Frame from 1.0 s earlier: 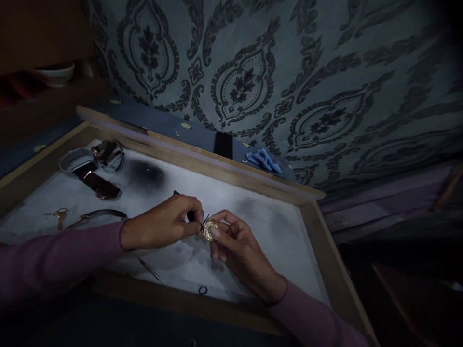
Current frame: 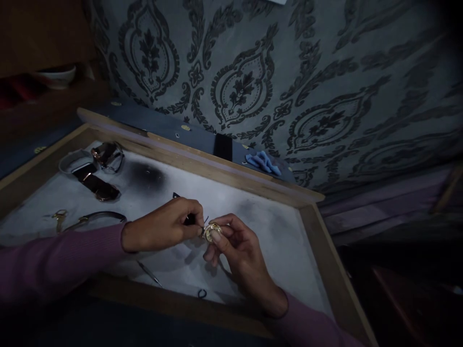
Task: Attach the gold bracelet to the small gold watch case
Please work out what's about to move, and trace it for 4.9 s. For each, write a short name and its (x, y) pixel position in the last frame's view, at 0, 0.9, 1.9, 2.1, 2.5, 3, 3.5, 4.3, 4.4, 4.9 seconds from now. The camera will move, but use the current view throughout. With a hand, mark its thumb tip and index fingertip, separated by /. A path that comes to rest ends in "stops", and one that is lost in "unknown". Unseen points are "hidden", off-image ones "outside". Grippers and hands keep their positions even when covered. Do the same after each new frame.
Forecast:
small gold watch case: (212, 232) (215, 231) (218, 230) (220, 230) (220, 231) (223, 228) (225, 227) (225, 230) stops
left hand: (203, 230)/(200, 233) (203, 229)/(201, 232) (211, 230)/(206, 230) (216, 230)/(208, 232) (215, 231)/(208, 233) (219, 230)/(211, 233) (219, 227)/(213, 233) (218, 230)/(209, 233) (217, 231)/(209, 235) (211, 231)/(208, 236)
right hand: (209, 230)/(212, 228) (209, 232)/(214, 229) (212, 230)/(214, 228) (214, 231)/(215, 228) (214, 232)/(214, 230) (216, 227)/(217, 226) (218, 226)/(219, 226) (217, 229)/(220, 229) (217, 230)/(219, 230) (212, 234)/(216, 230)

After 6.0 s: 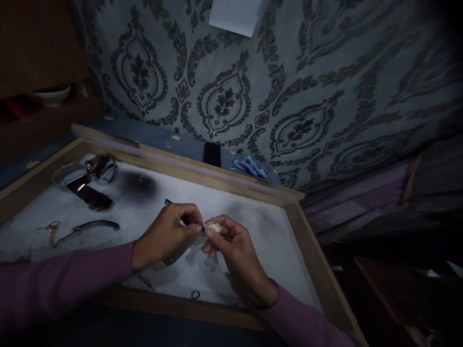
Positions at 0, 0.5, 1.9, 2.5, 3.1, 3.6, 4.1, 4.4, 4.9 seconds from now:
dark watch strap with tan underside: (174, 256) (171, 255) (171, 257) (175, 255) (171, 258) (195, 228) (194, 227) stops

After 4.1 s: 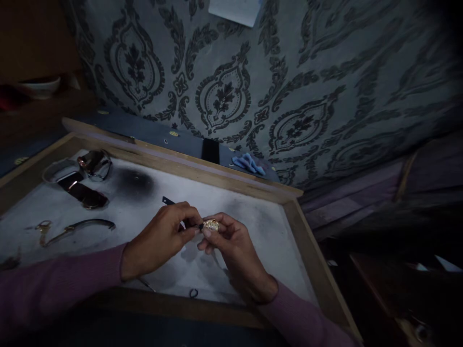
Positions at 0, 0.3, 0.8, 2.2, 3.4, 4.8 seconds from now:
dark watch strap with tan underside: (192, 226) (191, 224) (190, 224) (175, 246) stops

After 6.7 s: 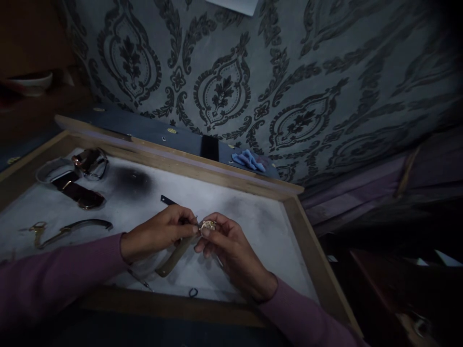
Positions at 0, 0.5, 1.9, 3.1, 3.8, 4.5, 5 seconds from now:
dark watch strap with tan underside: (176, 254) (177, 253) (193, 228) (187, 220) (189, 224) (180, 227) (179, 233)
right hand: (199, 229)/(202, 227) (198, 226)/(200, 228) (211, 225)/(203, 229) (208, 226)/(204, 227) (206, 224)/(205, 238) (201, 235)/(203, 229) (201, 232)/(202, 226)

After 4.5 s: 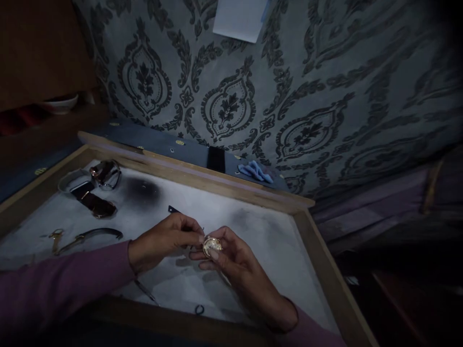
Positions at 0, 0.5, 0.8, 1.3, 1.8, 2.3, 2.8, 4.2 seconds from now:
left hand: (207, 241)/(204, 242) (204, 243)/(204, 245) (204, 245)/(203, 247) (205, 245)/(203, 248) (211, 247)/(203, 249) (209, 250)/(202, 252) (214, 246)/(205, 251) (211, 245)/(204, 250)
right hand: (208, 249)/(211, 243) (208, 247)/(209, 240) (210, 247)/(208, 241) (209, 247)/(208, 242) (207, 250)/(207, 249) (207, 253)/(205, 251) (206, 250)/(210, 246) (206, 248)/(210, 248)

